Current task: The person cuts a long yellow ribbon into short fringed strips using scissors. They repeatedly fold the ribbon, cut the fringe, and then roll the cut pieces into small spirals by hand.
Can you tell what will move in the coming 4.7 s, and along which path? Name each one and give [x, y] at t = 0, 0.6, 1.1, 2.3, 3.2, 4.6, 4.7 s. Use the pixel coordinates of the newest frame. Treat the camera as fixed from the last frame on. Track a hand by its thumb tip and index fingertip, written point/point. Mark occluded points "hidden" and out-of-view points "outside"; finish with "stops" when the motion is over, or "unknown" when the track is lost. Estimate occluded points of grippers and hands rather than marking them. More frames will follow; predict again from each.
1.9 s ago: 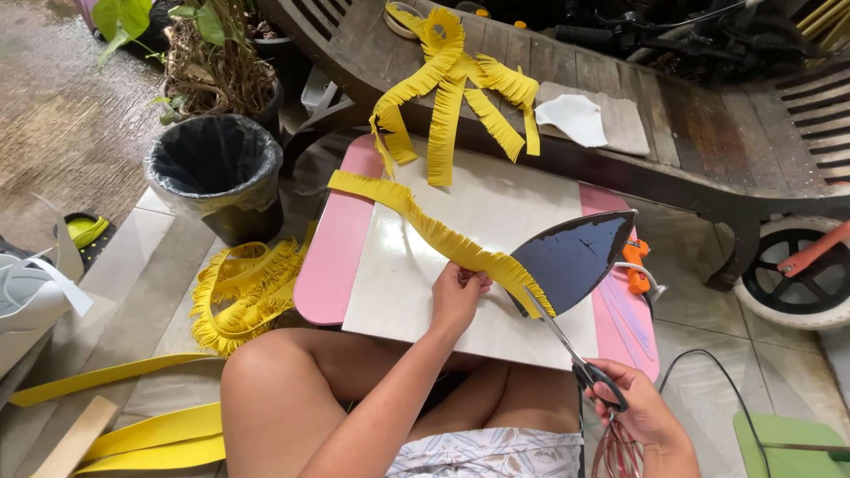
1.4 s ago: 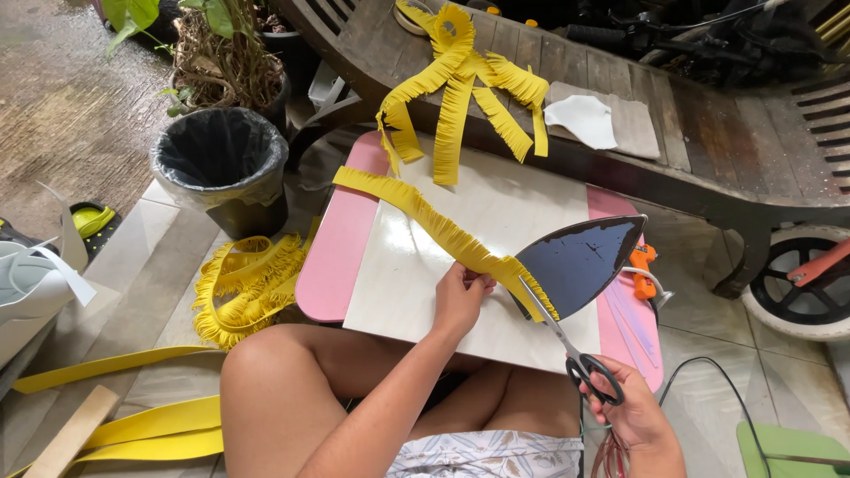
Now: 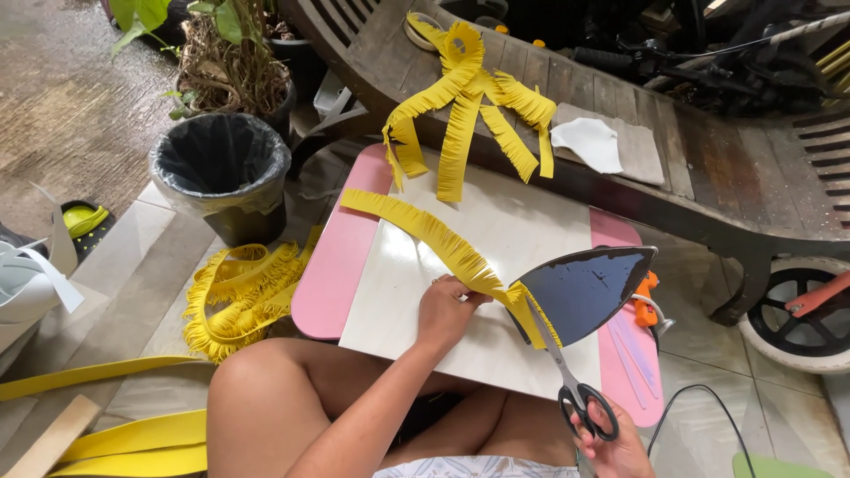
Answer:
right hand: [595, 402]/[581, 401] [572, 405]/[560, 391] [586, 404]/[572, 391] [583, 415]/[573, 396] [604, 417]/[587, 409] [573, 404]/[566, 386] [575, 403]/[567, 386]

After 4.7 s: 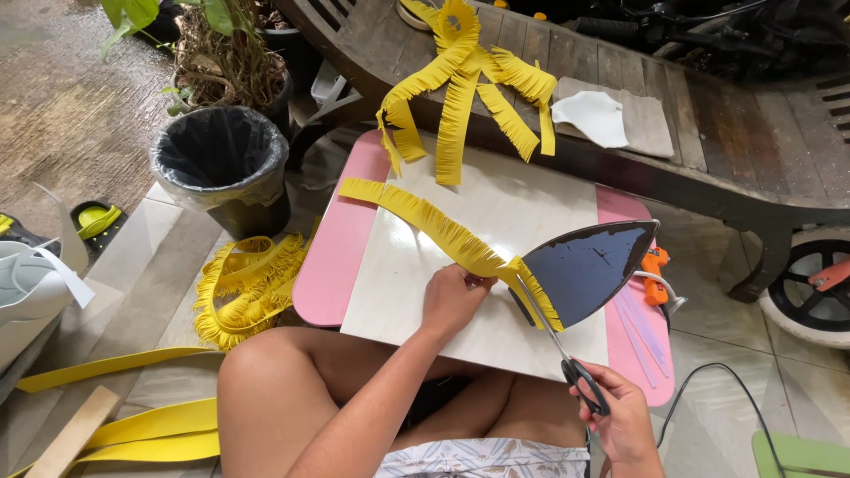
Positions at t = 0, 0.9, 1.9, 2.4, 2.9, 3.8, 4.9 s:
black-handled scissors: [564, 358] [560, 357] [562, 353] [561, 356] [560, 358] [559, 361] [583, 383]
right hand: [584, 380]/[577, 364] [584, 380]/[573, 367] [589, 378]/[576, 367] [587, 380]/[577, 368] [587, 382]/[576, 369] [585, 384]/[573, 371] [608, 410]/[596, 391]

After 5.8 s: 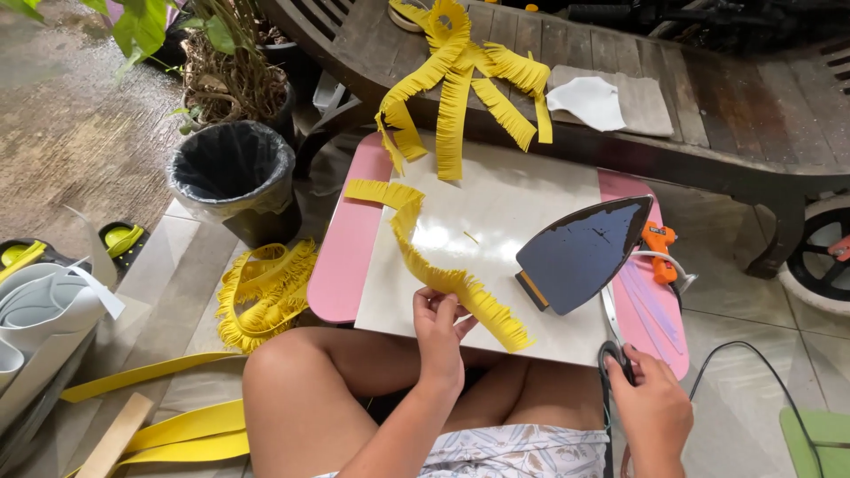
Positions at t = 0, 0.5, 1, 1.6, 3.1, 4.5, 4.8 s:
yellow fringed ribbon strip: [428, 271] [443, 282] [414, 285] [403, 283] [421, 288] stops
left hand: [453, 298]/[447, 287] [449, 321]/[448, 308] [412, 331]/[416, 323] [399, 331]/[420, 341] [409, 344]/[426, 358] [409, 341]/[425, 358] [404, 337]/[428, 349]
right hand: [612, 364]/[630, 354] [574, 340]/[538, 342] [457, 331]/[434, 344] [451, 317]/[429, 350] [455, 303]/[430, 339] [453, 307]/[428, 332] [464, 299]/[438, 337]

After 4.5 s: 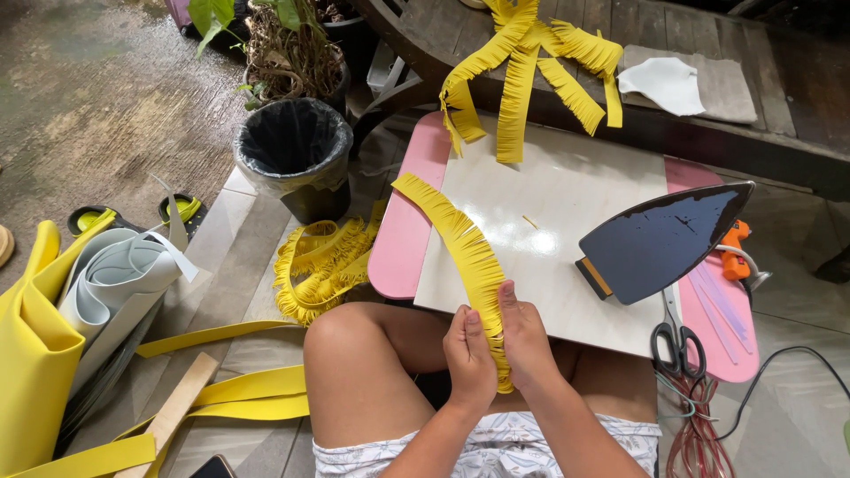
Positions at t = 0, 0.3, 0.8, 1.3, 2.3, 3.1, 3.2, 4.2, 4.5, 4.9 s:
yellow fringed ribbon strip: [479, 268] [483, 269] [456, 272] [459, 268] [477, 261] [489, 260] [488, 262] [481, 269] [458, 272] [461, 270]
left hand: [474, 314]/[488, 333] [469, 311]/[491, 324] [443, 305]/[468, 310] [441, 302]/[471, 305] [461, 315]/[486, 326] [482, 326]/[491, 339] [474, 322]/[488, 332] [461, 314]/[491, 316] [442, 306]/[473, 310] [450, 319]/[485, 329]
right hand: [520, 283]/[488, 308] [530, 276]/[499, 313] [517, 321]/[487, 329] [522, 310]/[494, 329] [542, 300]/[507, 344] [523, 302]/[494, 300] [522, 304]/[491, 306] [535, 287]/[501, 328] [551, 292]/[504, 324] [529, 309]/[486, 340]

